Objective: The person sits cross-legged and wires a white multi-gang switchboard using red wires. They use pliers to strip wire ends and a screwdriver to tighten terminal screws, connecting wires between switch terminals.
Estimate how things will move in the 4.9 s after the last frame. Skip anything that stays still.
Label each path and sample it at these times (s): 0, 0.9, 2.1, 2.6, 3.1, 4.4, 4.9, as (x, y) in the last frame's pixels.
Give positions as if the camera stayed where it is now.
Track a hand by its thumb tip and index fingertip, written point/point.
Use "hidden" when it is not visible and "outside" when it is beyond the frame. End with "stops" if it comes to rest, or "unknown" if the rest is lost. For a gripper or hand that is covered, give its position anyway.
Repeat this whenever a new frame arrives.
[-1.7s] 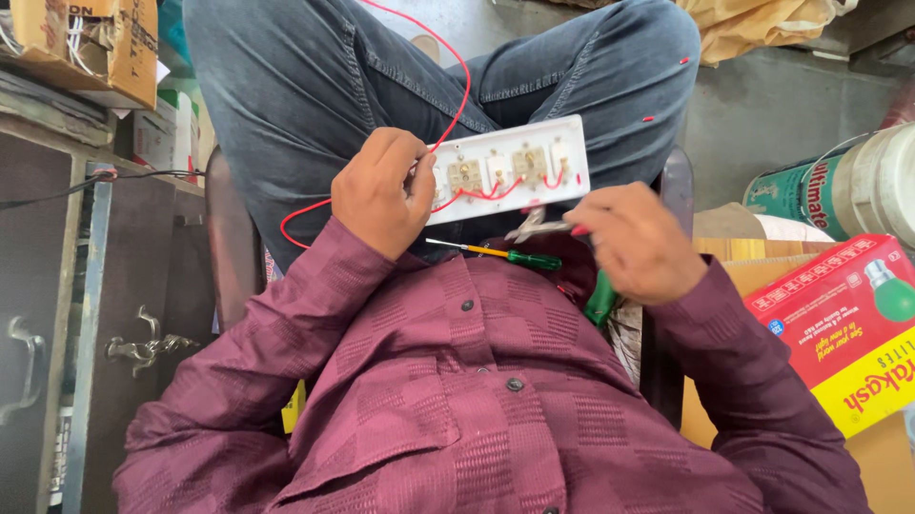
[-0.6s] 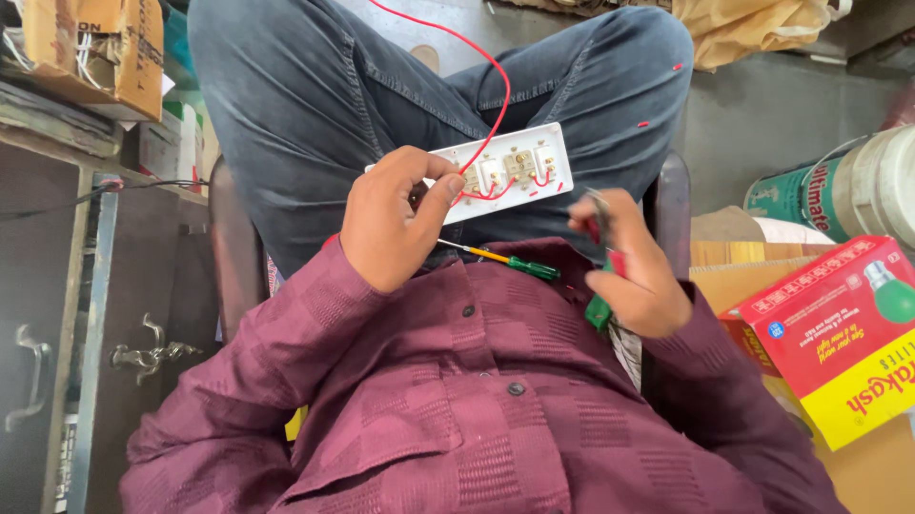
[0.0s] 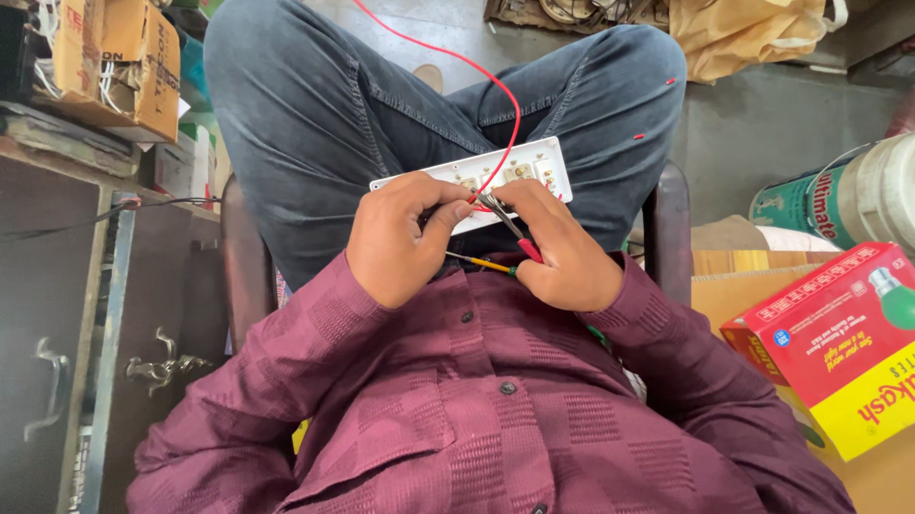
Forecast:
long red wire: (515, 121) (424, 140) (419, 134) (431, 136) (428, 134) (434, 123) (467, 130)
red-handled wire stripper pliers: (515, 231) (536, 240) (526, 234) (515, 234) (517, 231) (547, 280) (547, 280)
left hand: (465, 205)/(468, 195) (475, 218)/(485, 219) (492, 210)/(458, 210) (469, 215)/(477, 190) (469, 226)/(467, 209) (470, 190)/(488, 188) (451, 183)/(459, 165)
right hand: (530, 260)/(493, 199) (546, 265)/(522, 207) (514, 275)/(499, 208) (522, 258)/(505, 189) (521, 252)/(507, 195) (477, 206)/(475, 163) (510, 163)/(512, 150)

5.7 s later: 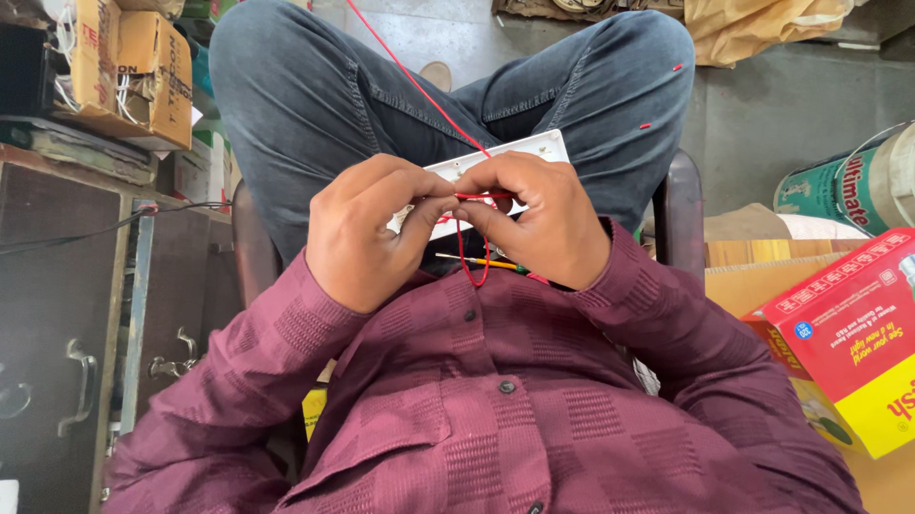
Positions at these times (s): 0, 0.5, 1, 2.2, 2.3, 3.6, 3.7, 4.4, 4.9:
white multi-gang switchboard: (472, 168) (472, 168) (472, 168) (472, 168) (472, 168) (472, 168) (472, 168) (433, 191) (423, 204)
long red wire: (460, 131) (491, 116) (519, 109) (523, 107) (522, 110) (382, 139) (370, 131) (302, 171) (315, 177)
left hand: (441, 200)/(440, 191) (443, 221)/(439, 172) (470, 228)/(466, 199) (468, 221)/(446, 189) (454, 218)/(443, 188) (473, 244)/(486, 133) (456, 217)/(471, 169) (408, 216)/(409, 211) (419, 216)/(409, 220)
right hand: (462, 213)/(467, 190) (478, 193)/(478, 184) (482, 208)/(474, 196) (493, 197)/(486, 182) (489, 196)/(485, 181) (459, 208)/(470, 189) (467, 195)/(477, 182) (455, 201)/(457, 191) (449, 207)/(442, 201)

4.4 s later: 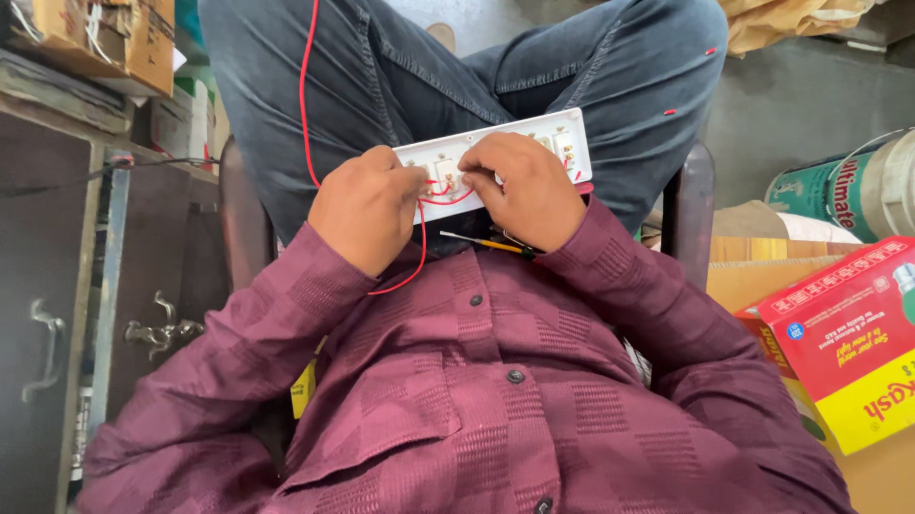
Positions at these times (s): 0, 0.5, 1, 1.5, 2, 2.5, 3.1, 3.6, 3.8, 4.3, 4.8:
white multi-gang switchboard: (455, 171) (442, 184) (443, 185) (448, 188) (451, 187) (453, 189) (456, 187) (457, 189) (458, 190) (475, 166) (490, 169)
long red wire: (306, 136) (319, 143) (321, 143) (324, 141) stops
left hand: (417, 193)/(417, 188) (428, 194)/(416, 197) (429, 192)/(417, 198) (430, 194)/(417, 195) (434, 191)/(422, 195) (433, 199)/(427, 193) (436, 196)/(430, 195) (436, 196)/(428, 194) (435, 198)/(428, 194) (443, 195)/(439, 193) (442, 194)/(443, 178)
right hand: (467, 180)/(469, 169) (459, 186)/(453, 179) (461, 182)/(450, 175) (463, 182)/(447, 179) (459, 184)/(451, 176) (462, 183)/(448, 185) (462, 184)/(459, 176) (458, 186)/(455, 178) (458, 184)/(452, 179) (494, 187)/(495, 179) (532, 260)/(515, 240)

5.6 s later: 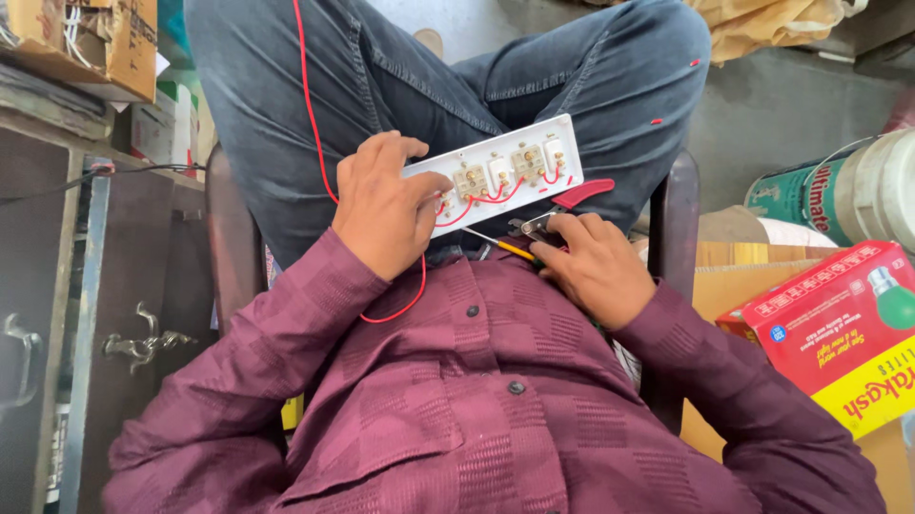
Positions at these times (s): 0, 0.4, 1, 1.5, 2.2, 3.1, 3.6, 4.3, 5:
white multi-gang switchboard: (486, 176) (481, 176) (478, 174) (472, 179) (461, 178) (468, 155) (456, 166) (458, 166) (448, 169)
green and yellow screwdriver: (520, 253) (579, 241) (510, 179) (485, 184) (452, 198) hidden hidden hidden hidden
right hand: (549, 276)/(541, 251) (576, 264)/(564, 242) (562, 207)/(525, 193) (526, 212)/(500, 194) (498, 218)/(509, 205) (466, 229)/(478, 214) (475, 236)/(486, 222) (473, 230)/(484, 219) (472, 225)/(479, 209)

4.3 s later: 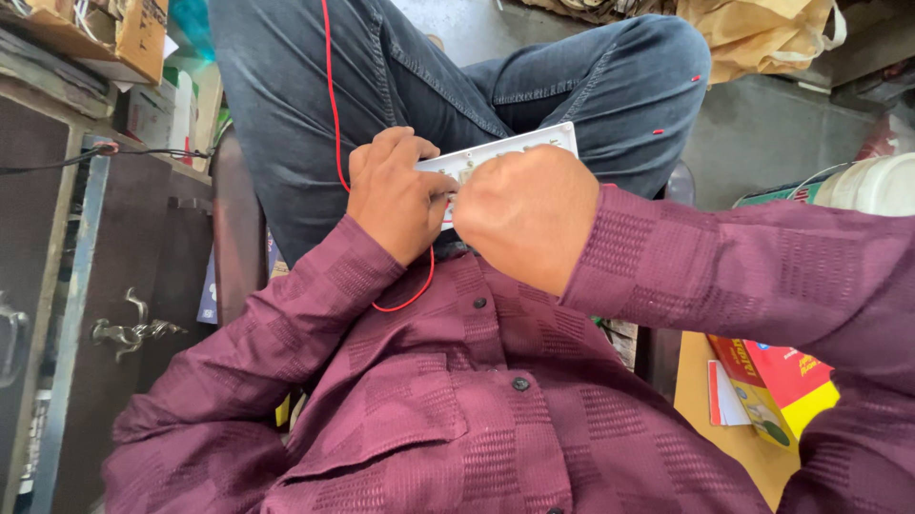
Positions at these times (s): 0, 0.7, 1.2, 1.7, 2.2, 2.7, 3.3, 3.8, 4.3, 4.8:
white multi-gang switchboard: (467, 163) (457, 166) (468, 175) (484, 179) (483, 177) (482, 185) (501, 183) (517, 209) stops
long red wire: (337, 136) (338, 132) (336, 143) (337, 143) (340, 138) (339, 89) (453, 147) (520, 176) (528, 180) (523, 167)
red-handled wire stripper pliers: (558, 222) (558, 222) (558, 222) (558, 222) (558, 222) (558, 222) (558, 222) (558, 222) (623, 240) (622, 266)
green and yellow screwdriver: hidden hidden (458, 199) (481, 199) (493, 196) (482, 258) (492, 260) (501, 261) stops
left hand: (445, 199)/(450, 188) (441, 197)/(449, 187) (433, 201)/(444, 192) (435, 198)/(454, 185) (441, 200)/(455, 179) (365, 168)/(362, 172) (449, 126)/(445, 123) (528, 165)/(531, 155) (526, 172)/(524, 155) (520, 160)/(510, 146)
right hand: (485, 223)/(495, 212) (484, 217)/(491, 202) (494, 228)/(503, 224) (507, 233)/(509, 208) (520, 222)/(530, 207) (510, 266)/(509, 252) (425, 239)/(412, 224) (533, 250)/(523, 231) (562, 281)/(548, 211) (567, 285)/(589, 233)

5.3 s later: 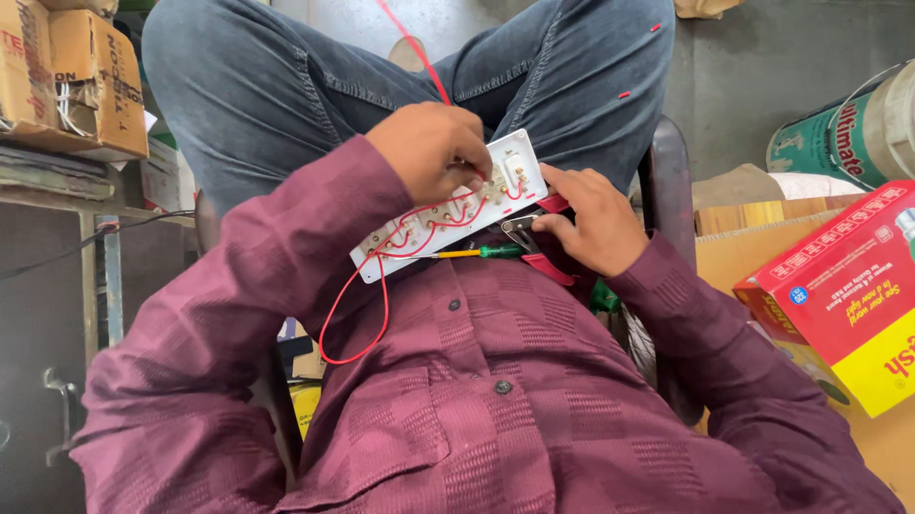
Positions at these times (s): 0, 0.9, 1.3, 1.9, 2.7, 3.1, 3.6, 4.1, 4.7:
long red wire: (443, 97) (419, 108) (412, 103) (434, 95) (421, 91) (403, 81) (348, 126) (345, 142) (365, 161)
red-handled wire stripper pliers: (535, 236) (568, 264) (585, 222) (524, 210) (510, 198) (524, 205) (525, 187) (523, 194) (505, 222)
left hand: (473, 182)/(479, 175) (466, 180)/(474, 174) (466, 170)/(473, 162) (483, 167)/(486, 153) (487, 165)/(484, 154) (473, 136)/(475, 130) (487, 186)/(490, 167) (481, 191)/(481, 175) (487, 220)/(442, 232)
right hand: (538, 225)/(543, 169) (579, 303)/(537, 254) (588, 265)/(562, 203) (545, 235)/(524, 208) (523, 221)/(524, 210) (538, 226)/(526, 191) (532, 217)/(517, 149) (526, 212)/(521, 161) (528, 269)/(496, 235)

